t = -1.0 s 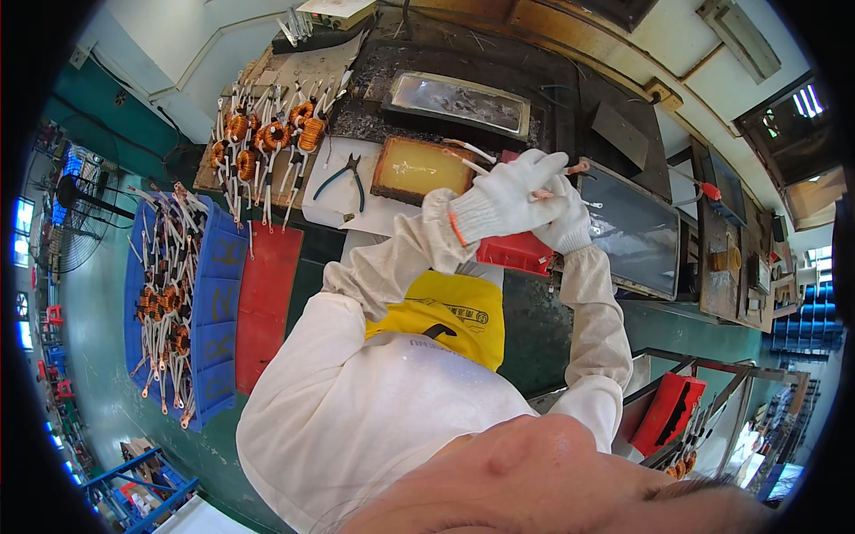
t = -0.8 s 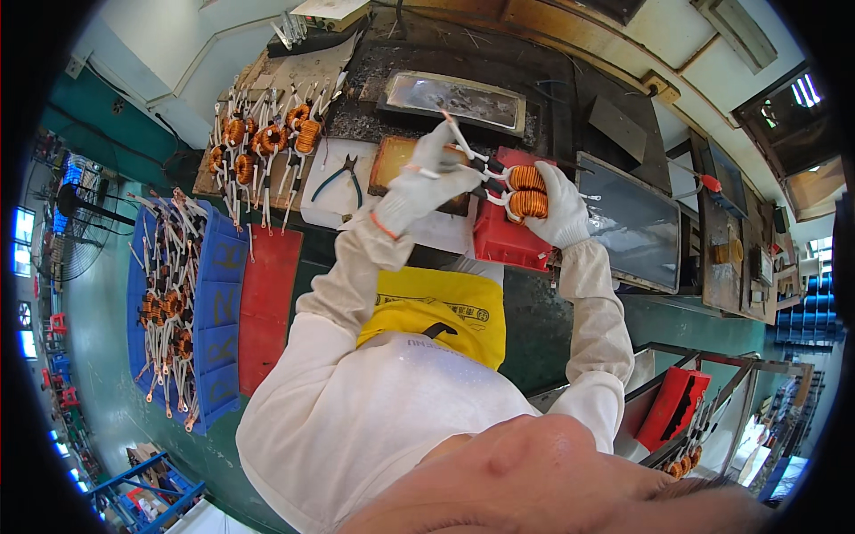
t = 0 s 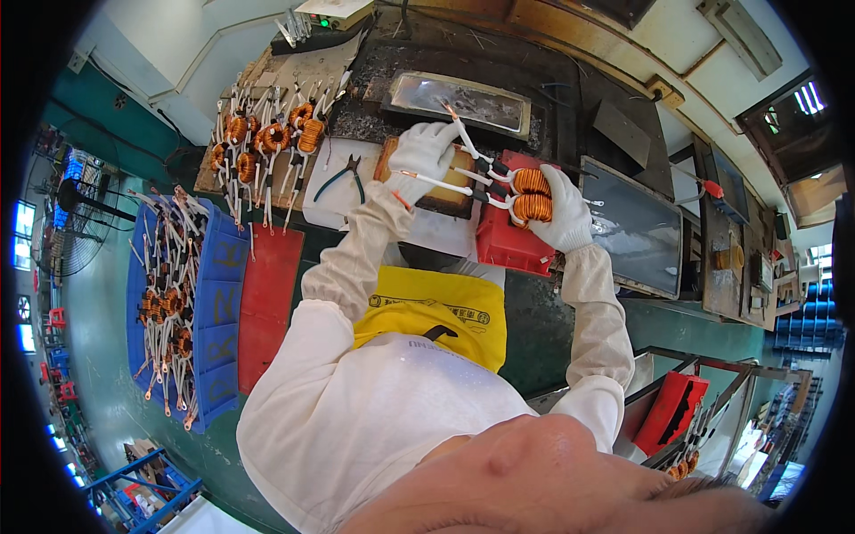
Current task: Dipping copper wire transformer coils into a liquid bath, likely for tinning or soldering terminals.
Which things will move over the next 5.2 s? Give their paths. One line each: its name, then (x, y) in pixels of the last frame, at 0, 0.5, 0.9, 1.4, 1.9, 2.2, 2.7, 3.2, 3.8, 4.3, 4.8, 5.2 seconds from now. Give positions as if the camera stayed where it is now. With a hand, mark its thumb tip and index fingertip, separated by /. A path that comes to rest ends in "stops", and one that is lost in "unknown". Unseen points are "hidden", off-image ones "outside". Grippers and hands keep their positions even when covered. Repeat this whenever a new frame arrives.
left hand: (449, 150)/(463, 137) (450, 163)/(465, 142) (461, 131)/(476, 156) (458, 196)/(465, 194) (443, 177)/(457, 192) (498, 220)/(507, 195) (494, 187)/(500, 170) (502, 185)/(498, 172) (507, 184)/(501, 178) stops

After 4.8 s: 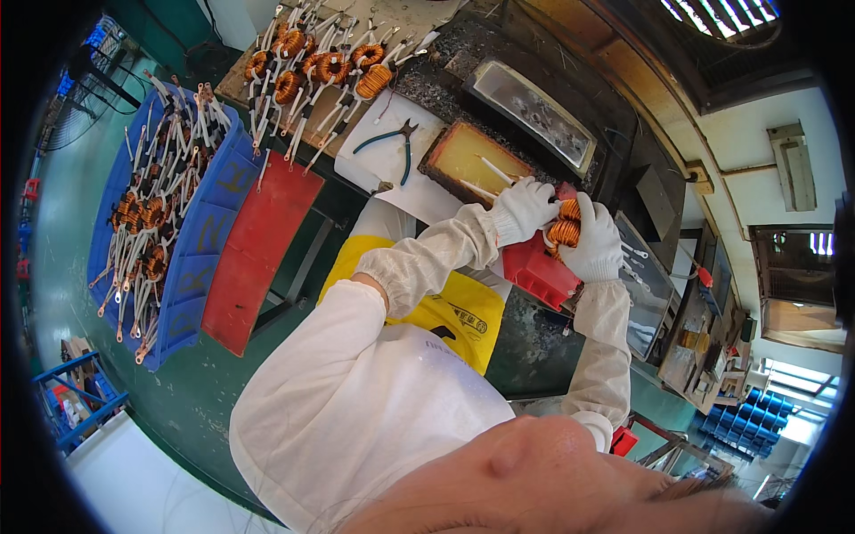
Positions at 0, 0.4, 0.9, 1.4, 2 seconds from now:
copper wire coil with white leads: (564, 223) (564, 223) (569, 227) (573, 238) (586, 211)
left hand: (548, 214)/(553, 206) (548, 214)/(554, 205) (555, 216)/(557, 207) (553, 238)/(563, 230) (571, 197)/(587, 201)
right hand: (565, 243)/(583, 195) (565, 243)/(583, 196) (569, 247)/(592, 201) (567, 251)/(595, 214) (583, 223)/(613, 192)

